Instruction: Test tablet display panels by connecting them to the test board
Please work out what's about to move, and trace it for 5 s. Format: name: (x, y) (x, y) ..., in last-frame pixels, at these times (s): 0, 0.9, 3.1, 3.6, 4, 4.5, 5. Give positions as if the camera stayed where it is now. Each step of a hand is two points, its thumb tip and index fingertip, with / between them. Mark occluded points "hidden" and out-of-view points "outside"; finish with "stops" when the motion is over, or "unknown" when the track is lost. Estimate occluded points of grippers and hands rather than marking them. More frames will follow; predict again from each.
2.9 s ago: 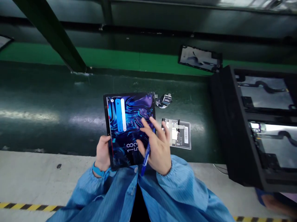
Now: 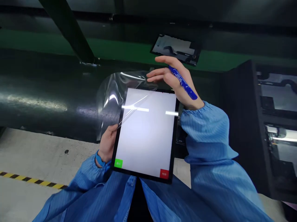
tablet display panel: (146, 133) (149, 126) (146, 122) (143, 122) (138, 120) (138, 119) (130, 118)
blue marker pen: (183, 83) (180, 83) (146, 69) (136, 80) (280, 116) (152, 138) (190, 138)
clear protective film: (124, 99) (129, 95) (111, 90) (106, 99) (140, 120) (138, 119) (131, 118)
left hand: (119, 124)/(117, 129) (117, 126)/(116, 120) (120, 126)/(124, 123) (118, 125)/(122, 121) (113, 122)/(117, 122) (115, 121)/(124, 123) (113, 121)/(112, 124)
right hand: (160, 75)/(155, 60) (160, 70)/(154, 71) (111, 59)/(91, 49) (101, 83)/(77, 54) (177, 67)/(159, 66) (144, 127)/(140, 125) (187, 125)/(184, 123)

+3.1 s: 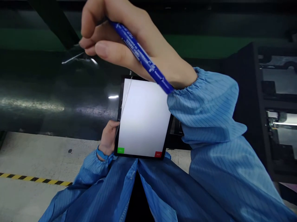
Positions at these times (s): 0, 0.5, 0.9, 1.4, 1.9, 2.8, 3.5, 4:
tablet display panel: (145, 116) (142, 116) (137, 114) (137, 114) (130, 113) (106, 119) (127, 124) (127, 119)
blue marker pen: (140, 57) (129, 68) (288, 96) (152, 132) (191, 129) (176, 134) (186, 113) (171, 126)
clear protective film: (104, 83) (98, 92) (139, 114) (137, 113) (130, 113) hidden hidden hidden
orange flex connector cable: hidden hidden hidden hidden (160, 118) (165, 114) (167, 103) (151, 114)
left hand: (120, 122)/(123, 118) (117, 121)/(121, 117) (112, 118)/(116, 118) (114, 117)/(123, 119) (112, 118)/(111, 121) (118, 128)/(125, 122) (113, 113)/(126, 105) (144, 115)/(148, 115)
right hand: (99, 46)/(77, 38) (90, 74)/(57, 40) (174, 52)/(155, 54) (144, 121)/(140, 119) (187, 116)/(184, 114) (155, 120)/(153, 118) (160, 108)/(169, 102) (151, 115)/(159, 115)

